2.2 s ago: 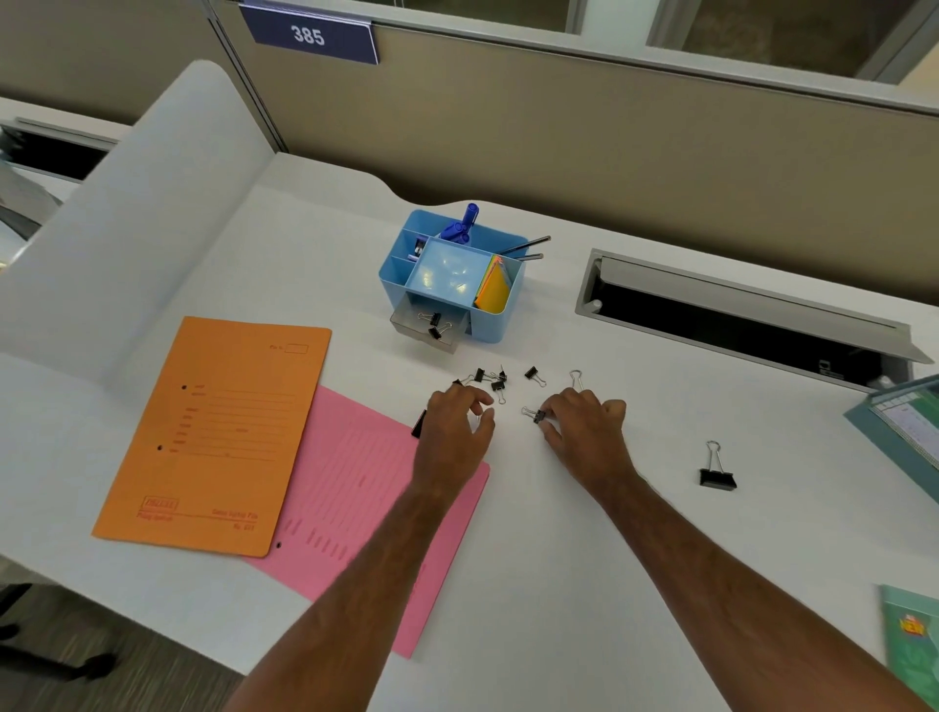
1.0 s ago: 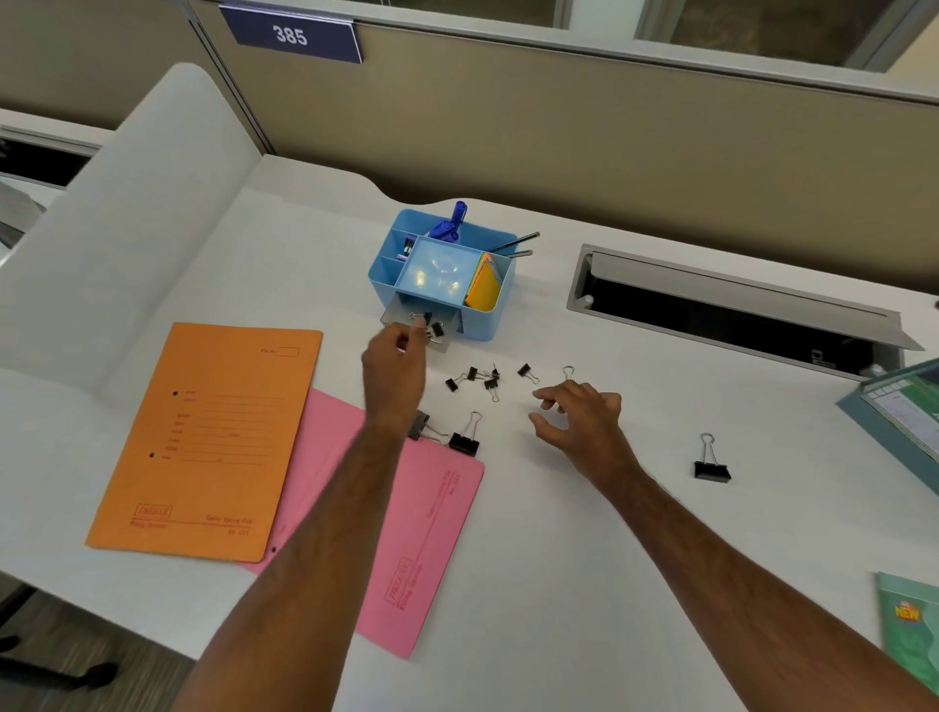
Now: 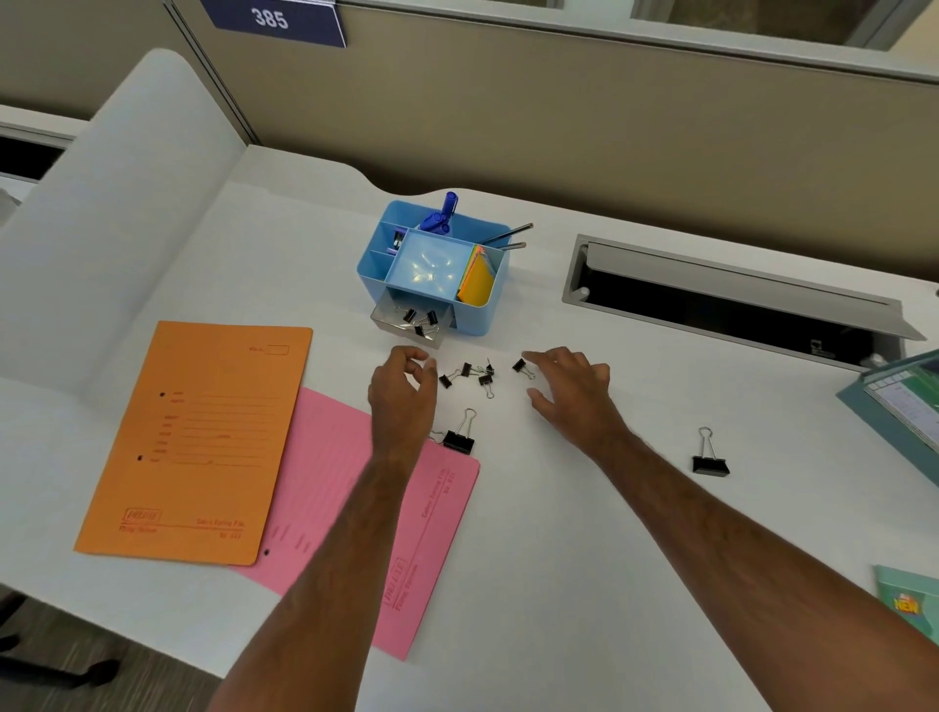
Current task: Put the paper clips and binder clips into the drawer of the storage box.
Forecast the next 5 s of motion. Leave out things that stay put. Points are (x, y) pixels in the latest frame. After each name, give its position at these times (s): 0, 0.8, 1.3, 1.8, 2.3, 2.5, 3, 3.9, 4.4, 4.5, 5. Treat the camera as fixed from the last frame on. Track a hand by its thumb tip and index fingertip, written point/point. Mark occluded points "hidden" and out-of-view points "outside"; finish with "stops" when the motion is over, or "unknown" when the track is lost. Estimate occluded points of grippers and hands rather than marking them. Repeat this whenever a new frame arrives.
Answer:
small black binder clip: (519, 366) (517, 389) (515, 405) (460, 356) (407, 310) (406, 313) (406, 313) (406, 313) hidden hidden hidden
small black binder clip: (486, 382) (486, 382) (486, 382) (486, 382) (486, 382) (486, 382) (486, 382) (486, 382) (486, 382) (483, 382) (504, 395)
left hand: (430, 359)/(427, 357) (464, 400)/(465, 397) (502, 396)/(510, 410) (431, 343)/(436, 349) (398, 304)/(393, 303) (402, 329)/(404, 329) (441, 385)/(445, 383) (467, 368)/(466, 357) (427, 312)/(409, 306) (428, 311)/(410, 301) (441, 361)/(428, 351)
right hand: (533, 388)/(528, 356) (545, 406)/(529, 394) (505, 408)/(513, 374) (506, 392)/(503, 371) (510, 393)/(505, 378) (506, 394)/(495, 374) (495, 407)/(492, 367) (500, 422)/(480, 386) (509, 410)/(494, 370) (502, 408)/(484, 367) (505, 409)/(501, 393)

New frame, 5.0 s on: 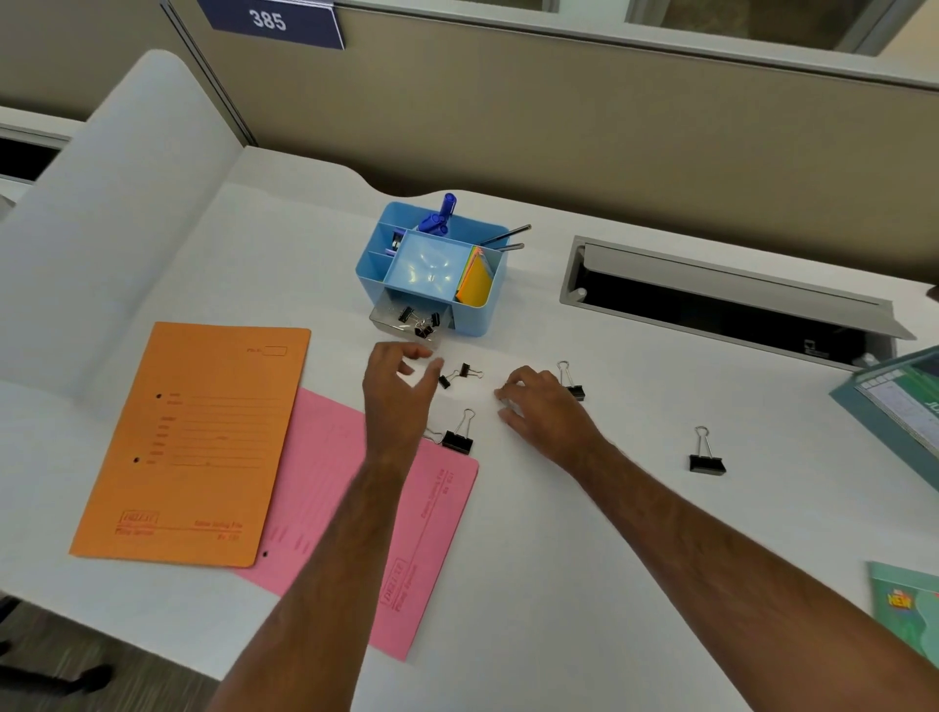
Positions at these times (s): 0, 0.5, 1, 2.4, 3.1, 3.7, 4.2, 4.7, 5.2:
small black binder clip: (502, 395) (524, 408) (504, 402) hidden hidden hidden hidden hidden hidden
small black binder clip: (465, 370) (465, 370) (465, 370) (464, 370) (480, 381) (496, 392) (414, 315) hidden hidden
left hand: (441, 361)/(428, 351) (476, 398)/(466, 388) (496, 394)/(492, 386) (440, 388)/(437, 381) (446, 393)/(443, 386) (485, 386)/(483, 384) (405, 306)/(396, 307) (404, 346)/(401, 339) (450, 382)/(437, 367)
right hand: (504, 409)/(500, 393) (522, 417)/(518, 403) (490, 411)/(491, 364) (488, 408)/(473, 369) (517, 409)/(513, 404) (487, 401)/(496, 382) (504, 406)/(504, 391) (510, 412)/(509, 397) (529, 422)/(523, 408)

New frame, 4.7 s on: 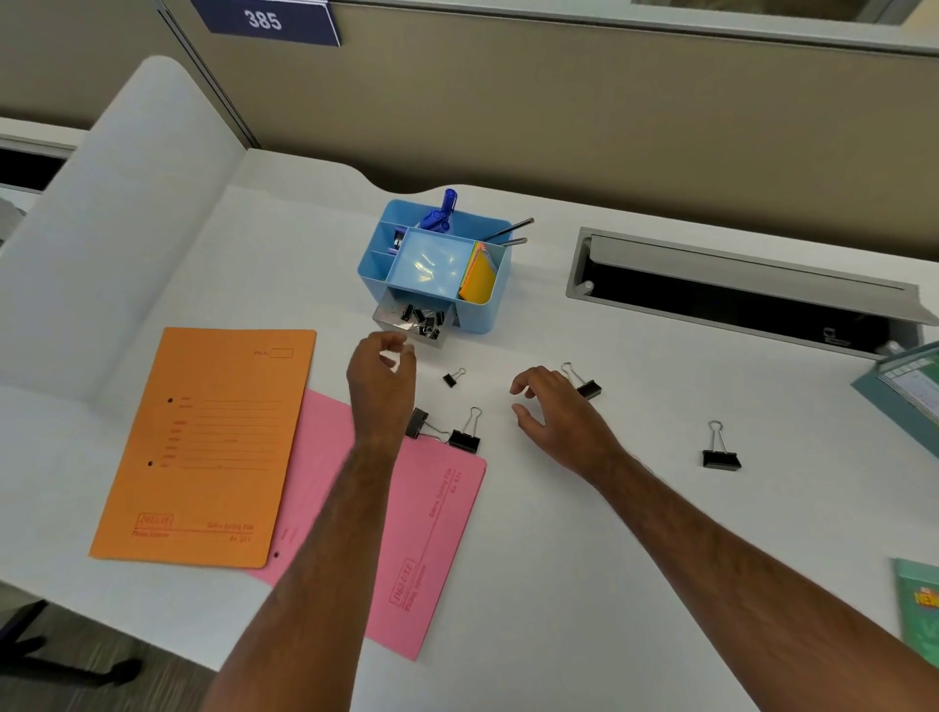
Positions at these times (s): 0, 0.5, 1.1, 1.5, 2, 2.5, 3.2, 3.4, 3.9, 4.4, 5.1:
small black binder clip: (450, 379) (450, 379) (492, 406) (421, 331) hidden hidden hidden hidden hidden hidden hidden
small black binder clip: hidden hidden hidden hidden (585, 429) (588, 428) (492, 401) (434, 344) hidden hidden hidden
left hand: (407, 346)/(404, 338) (455, 381)/(443, 365) (496, 414)/(488, 396) (427, 339)/(416, 324) (421, 345)/(410, 326) (485, 418)/(484, 407) (474, 408)/(488, 427) (418, 355)/(438, 366) (393, 319)/(402, 335) (369, 320)/(387, 327) (378, 302)/(396, 312)
right hand: (517, 409)/(515, 395) (536, 420)/(530, 406) (512, 397)/(507, 386) (557, 397)/(551, 391) (592, 432)/(600, 423) (587, 439)/(591, 430) (540, 450)/(544, 429) (545, 449)/(547, 434) (537, 442)/(537, 436) (449, 370)/(435, 363) (426, 335)/(434, 321)

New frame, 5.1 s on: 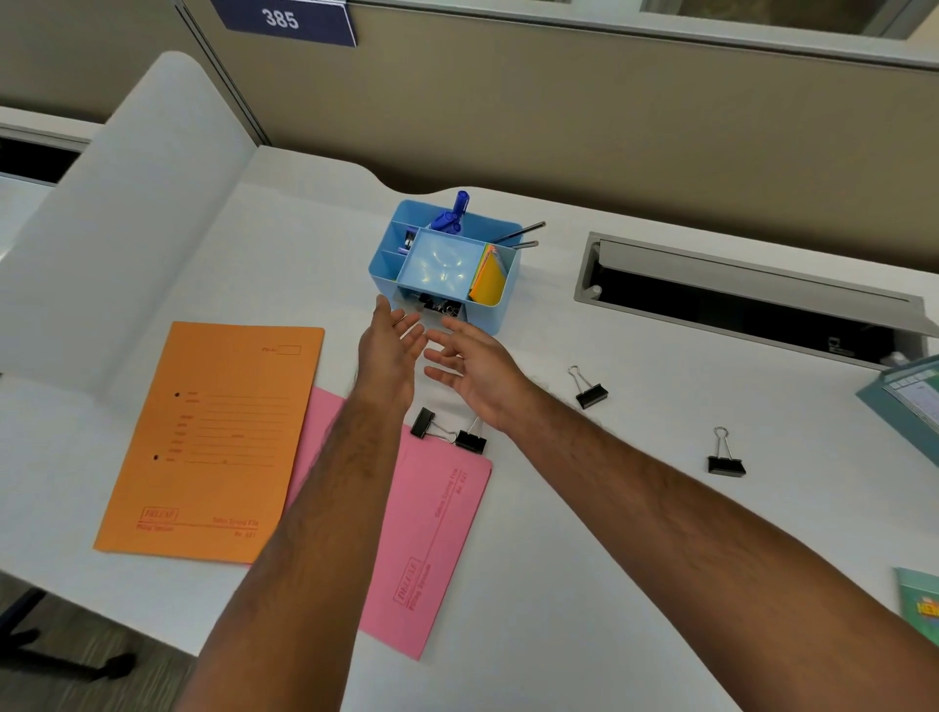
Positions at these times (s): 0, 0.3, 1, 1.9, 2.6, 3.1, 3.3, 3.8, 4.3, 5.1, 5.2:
large black binder clip: (423, 423) (423, 423) (423, 423) (423, 423) (423, 423) (423, 423) (423, 423) (423, 423) (423, 423) (411, 389) (406, 368)
left hand: (389, 302)/(406, 312) (393, 292)/(410, 301) (415, 306)/(423, 315) (417, 317)/(427, 326) (416, 313)/(430, 326) (430, 307)/(435, 318) (430, 326)/(431, 338) (430, 338)/(428, 350) (443, 429)/(434, 386) (419, 407)/(409, 377) (417, 383)/(405, 362)
right hand: (437, 336)/(444, 322) (443, 330)/(453, 314) (460, 294)/(449, 269) (472, 298)/(455, 276) (475, 296)/(457, 276) (475, 303)/(456, 273) (478, 300)/(458, 276) (476, 299)/(457, 281) (478, 295)/(461, 286) (507, 401)/(503, 356) (513, 426)/(518, 378)

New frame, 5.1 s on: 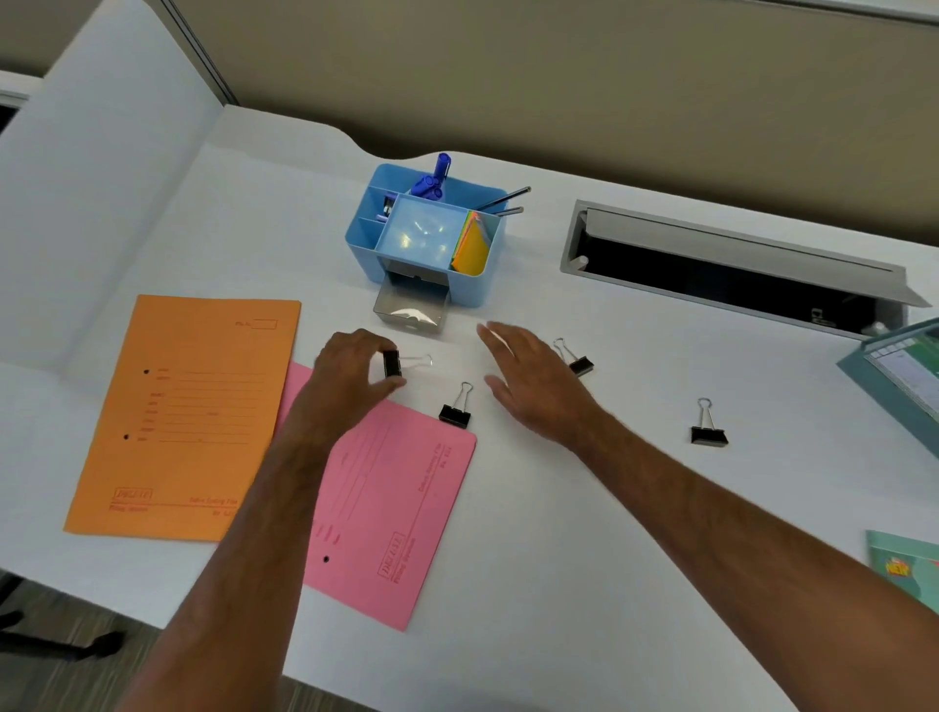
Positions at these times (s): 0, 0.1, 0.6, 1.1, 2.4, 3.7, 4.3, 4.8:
large black binder clip: (392, 363) (386, 341) (402, 301) (418, 301) hidden hidden hidden hidden
large black binder clip: (455, 415) (455, 415) (455, 415) (455, 415) (412, 299) (413, 304) hidden hidden
large black binder clip: (580, 366) (580, 366) (580, 366) (580, 366) (580, 366) (534, 380) (423, 305) (426, 302)
left hand: (401, 382)/(390, 351) (399, 357)/(385, 335) (419, 309)/(387, 289) (435, 329)/(417, 323) (419, 317)/(408, 293) (509, 378)/(513, 360) (409, 306)/(405, 300) (412, 303)/(402, 290)
right hand: (492, 375)/(488, 328) (497, 400)/(502, 351) (498, 422)/(509, 367) (498, 423)/(510, 368) (501, 419)/(510, 366) (533, 397)/(551, 375) (570, 391)/(579, 353) (592, 389)/(596, 359)

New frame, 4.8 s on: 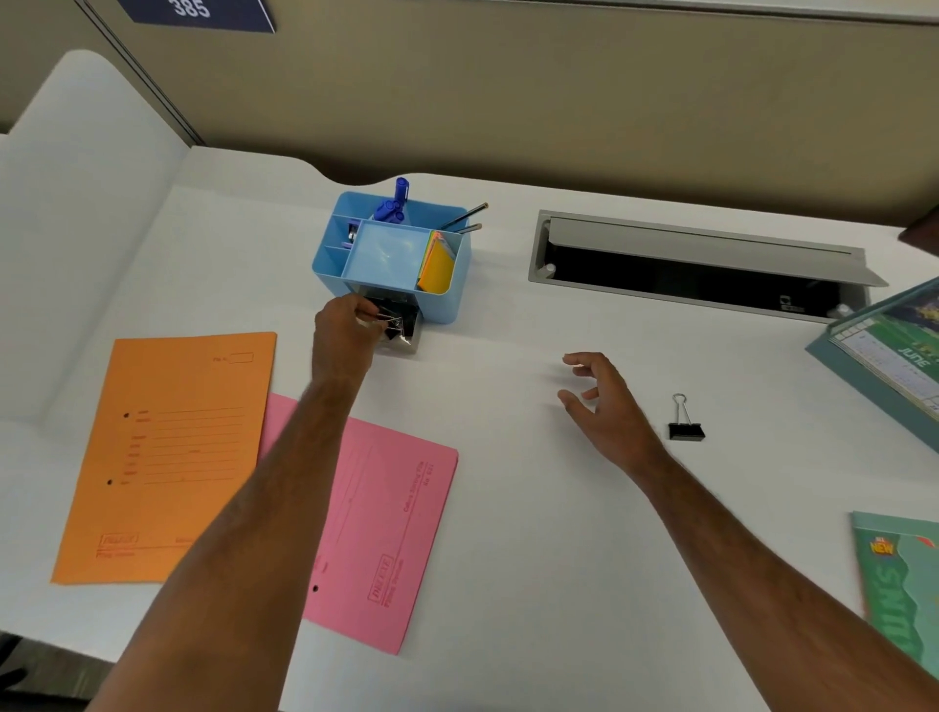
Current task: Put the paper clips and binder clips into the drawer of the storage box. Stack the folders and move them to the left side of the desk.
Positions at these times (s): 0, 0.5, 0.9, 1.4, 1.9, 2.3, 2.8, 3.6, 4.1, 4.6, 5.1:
large black binder clip: (685, 430) (687, 432) (688, 434) (574, 421) (457, 381) (386, 327) (396, 327) hidden hidden hidden hidden
translucent gray plastic drawer: (395, 327) (395, 327) (395, 327) (395, 327) (395, 327) (395, 327) (395, 327) (383, 323) (389, 307) stops
left hand: (383, 325)/(372, 313) (411, 354)/(404, 343) (480, 404)/(474, 387) (505, 397)/(511, 411) (427, 364)/(441, 382) (360, 316)/(370, 331) (370, 331)/(347, 327) (357, 322)/(370, 326) (368, 291)/(365, 295) (381, 306)/(371, 303) (402, 392)/(390, 375)
right hand: (565, 394)/(567, 365) (634, 406)/(645, 392) (663, 438)/(698, 429) (570, 438)/(581, 420) (483, 426)/(490, 398) (514, 427)/(513, 407) (517, 433)/(512, 414) (385, 382)/(390, 345) (392, 366)/(413, 318) (410, 374)/(429, 326) (481, 468)/(473, 418)

